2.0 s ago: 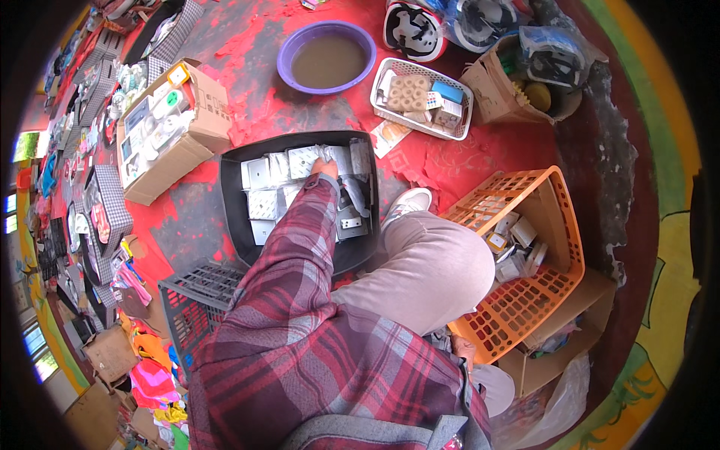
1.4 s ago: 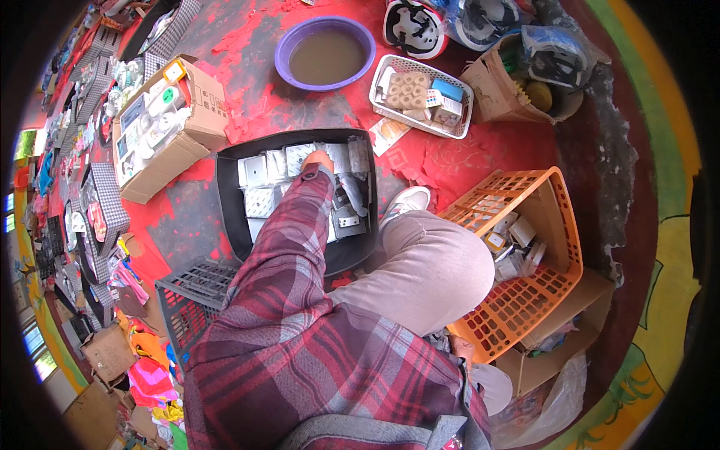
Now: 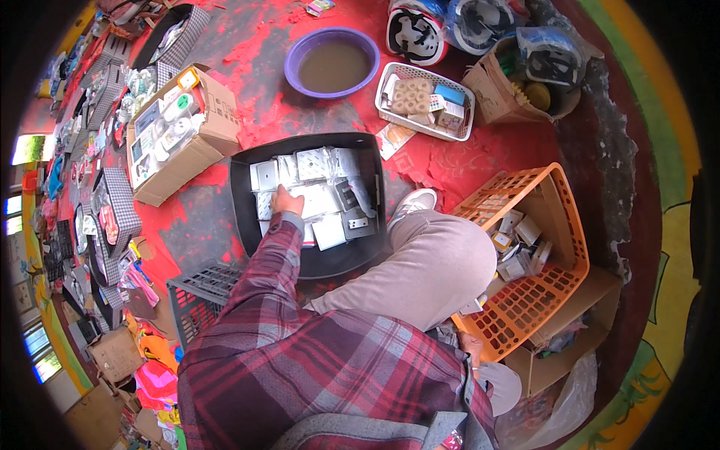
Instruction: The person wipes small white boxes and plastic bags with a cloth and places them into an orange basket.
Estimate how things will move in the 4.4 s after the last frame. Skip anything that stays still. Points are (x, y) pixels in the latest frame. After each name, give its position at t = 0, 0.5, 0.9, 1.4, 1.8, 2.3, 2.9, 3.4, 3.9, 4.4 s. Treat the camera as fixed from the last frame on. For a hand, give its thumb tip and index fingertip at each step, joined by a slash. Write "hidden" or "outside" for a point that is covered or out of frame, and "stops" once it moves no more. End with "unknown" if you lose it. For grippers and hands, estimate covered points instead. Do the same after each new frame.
white box in clear wrap: (312, 200) (346, 163) (351, 163) (352, 163) (355, 162) (355, 162) (355, 162) (355, 162) (355, 162) hidden
left hand: (293, 197)/(280, 187) (344, 168)/(333, 169) (341, 172)/(340, 172) (352, 175)/(352, 170) (343, 177)/(338, 173) (345, 184)/(338, 174) (353, 174)/(352, 176) (306, 187)/(293, 186) (321, 204)/(288, 193) (362, 171)/(336, 149)

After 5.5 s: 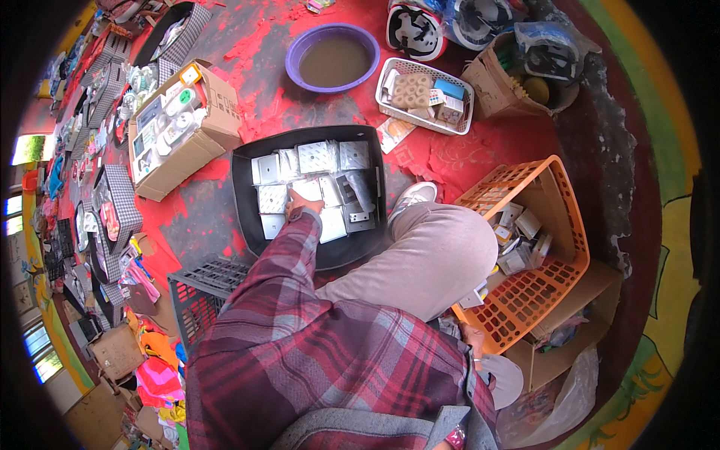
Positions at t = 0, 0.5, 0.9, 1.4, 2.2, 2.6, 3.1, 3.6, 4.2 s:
clear plastic bag with dark item: (360, 192) (360, 192) (360, 192) (360, 192) (356, 193) (349, 193) (313, 222) (302, 223) (291, 225)
white box in clear wrap: (306, 190) (349, 148) stops
left hand: (322, 205)/(288, 189) (360, 165)/(337, 145) (353, 161)/(333, 146) (334, 191)/(327, 192) (355, 184)/(339, 186) (344, 189)/(336, 189) (305, 215)/(306, 210) (345, 194)/(338, 193) (358, 192)/(353, 183)

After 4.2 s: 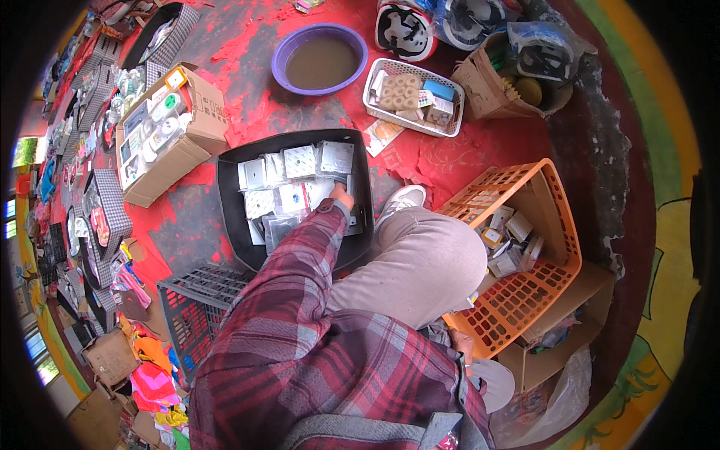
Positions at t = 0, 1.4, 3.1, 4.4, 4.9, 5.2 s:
left hand: (347, 196)/(343, 186) (336, 193)/(337, 187) (335, 219)/(335, 215) (351, 239)/(351, 205) (357, 226)/(352, 204) (369, 207)/(360, 206)

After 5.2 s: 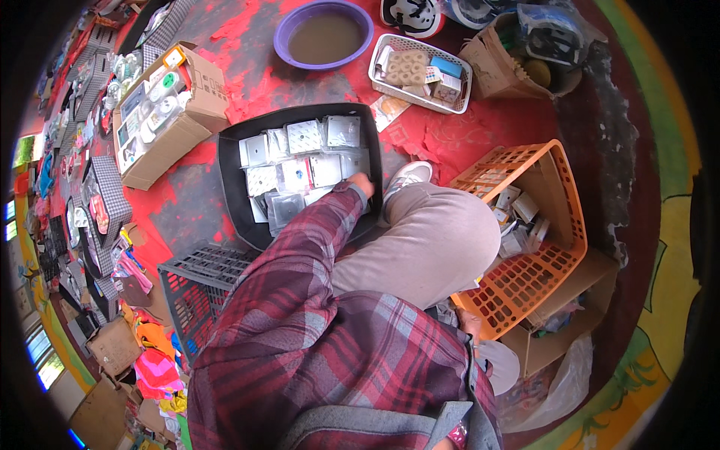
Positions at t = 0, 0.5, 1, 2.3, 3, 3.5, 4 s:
small white box with dark dot: hidden (353, 183) (352, 208) stops
white box with blue mark: (295, 175) (295, 175) (295, 175) (297, 172) (312, 170) (324, 168) (353, 168)
left hand: (374, 183)/(365, 183) (343, 176)/(342, 178) (341, 207)/(341, 205) (312, 193)/(311, 182) (297, 209)/(286, 206) (329, 184)/(334, 179) (345, 183)/(339, 172)

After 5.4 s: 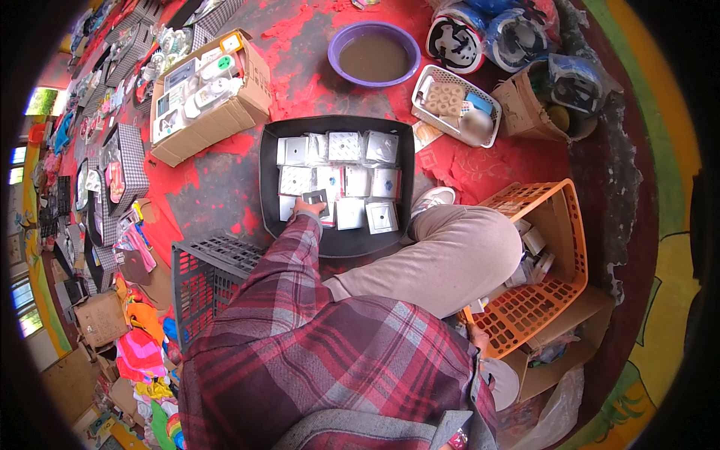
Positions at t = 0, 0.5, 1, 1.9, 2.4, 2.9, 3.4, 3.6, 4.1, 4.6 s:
left hand: (321, 208)/(302, 203) (351, 191)/(337, 178) (339, 190)/(337, 186) (307, 199)/(278, 187) (330, 179)/(309, 165) (315, 166)/(306, 152) (289, 173)/(276, 161) (290, 172)/(279, 164) (296, 170)/(292, 157) (377, 237)/(373, 203)

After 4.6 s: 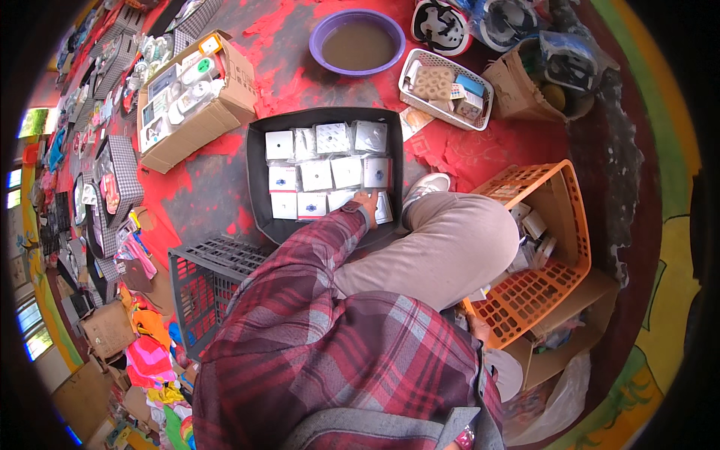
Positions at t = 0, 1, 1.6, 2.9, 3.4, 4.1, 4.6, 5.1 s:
black plastic tub: (325, 180) (325, 180) (325, 180) (325, 180) (325, 180) (322, 162) (323, 156) (325, 145)
grey cloth: hidden hidden hidden hidden (459, 323) (467, 336) (465, 332) (494, 351)
small white box with dark dot: (380, 207) (284, 172) (265, 177) (277, 166) (276, 167) (276, 167) (276, 167) hidden
left hand: (373, 228)/(370, 193) (294, 188)/(273, 169) (276, 184)/(269, 184) (286, 186)/(282, 162) (299, 185)/(292, 174) (350, 221)/(346, 212) (354, 191)/(346, 191) (379, 178)/(375, 173)
right hand: (468, 311)/(470, 325) (472, 310)/(470, 324) (473, 306)/(475, 318) (472, 309)/(472, 323) (482, 317)/(472, 320) (483, 327)/(475, 324) (481, 324)/(472, 321) (520, 352)/(512, 341)

